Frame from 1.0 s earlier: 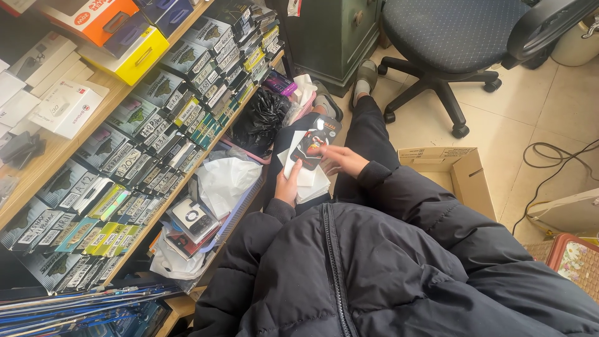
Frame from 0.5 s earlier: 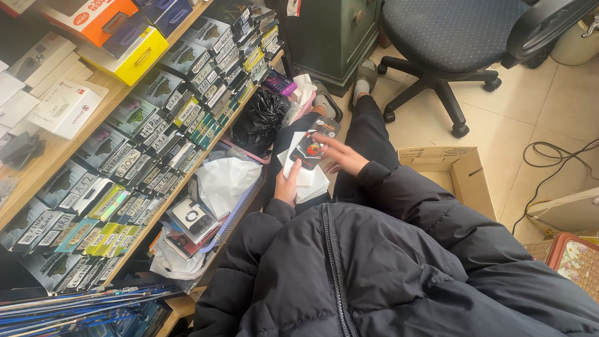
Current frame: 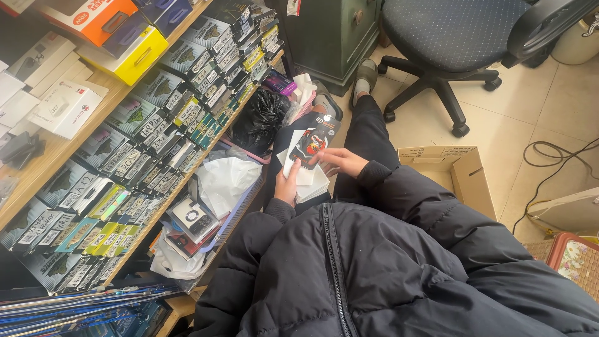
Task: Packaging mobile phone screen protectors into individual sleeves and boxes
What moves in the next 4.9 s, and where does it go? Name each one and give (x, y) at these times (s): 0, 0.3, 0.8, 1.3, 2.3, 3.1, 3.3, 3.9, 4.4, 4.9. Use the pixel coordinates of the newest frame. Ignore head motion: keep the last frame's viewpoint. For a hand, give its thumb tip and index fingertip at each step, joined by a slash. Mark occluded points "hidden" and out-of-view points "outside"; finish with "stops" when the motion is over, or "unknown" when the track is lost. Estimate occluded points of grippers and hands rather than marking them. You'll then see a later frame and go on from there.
dark printed screen protector: (314, 141) (316, 146) (313, 145) (312, 140) (321, 149) (324, 150) (325, 148) (326, 146) (327, 143) (324, 153)
white protective sleeve: (299, 162) (300, 164) (298, 163) (296, 161) (303, 165) (304, 164) (303, 163) (305, 163) (306, 160) (312, 181)
right hand: (318, 153)/(311, 160) (328, 138)/(327, 122) (325, 143)/(319, 131) (315, 166)/(307, 169) (329, 139)/(326, 125) (329, 141)/(330, 123) (316, 160)/(307, 149) (336, 136)/(351, 117) (325, 140)/(329, 144) (323, 151)/(324, 153)

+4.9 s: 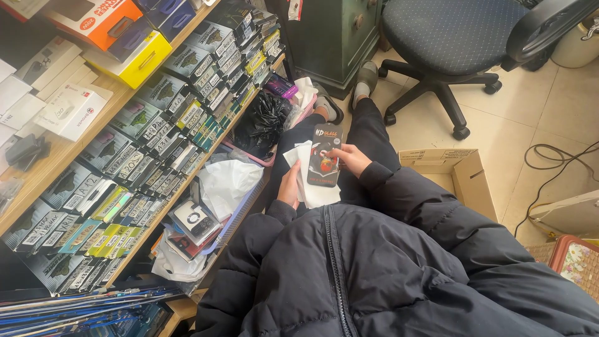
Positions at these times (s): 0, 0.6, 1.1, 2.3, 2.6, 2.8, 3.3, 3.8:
dark printed screen protector: (325, 155) (332, 143) (334, 132) (327, 147) (321, 151) (318, 155) hidden hidden
left hand: (301, 159)/(308, 159) (305, 162)/(310, 161) (314, 166)/(314, 172) (311, 167)/(313, 174) (308, 166)/(309, 174) stops
right hand: (324, 153)/(325, 155) (333, 136)/(335, 142) (336, 133)/(336, 135) (331, 152)/(333, 128) (327, 153)/(324, 137) (323, 160)/(319, 150) (323, 157)/(321, 151) (326, 152)/(324, 149)

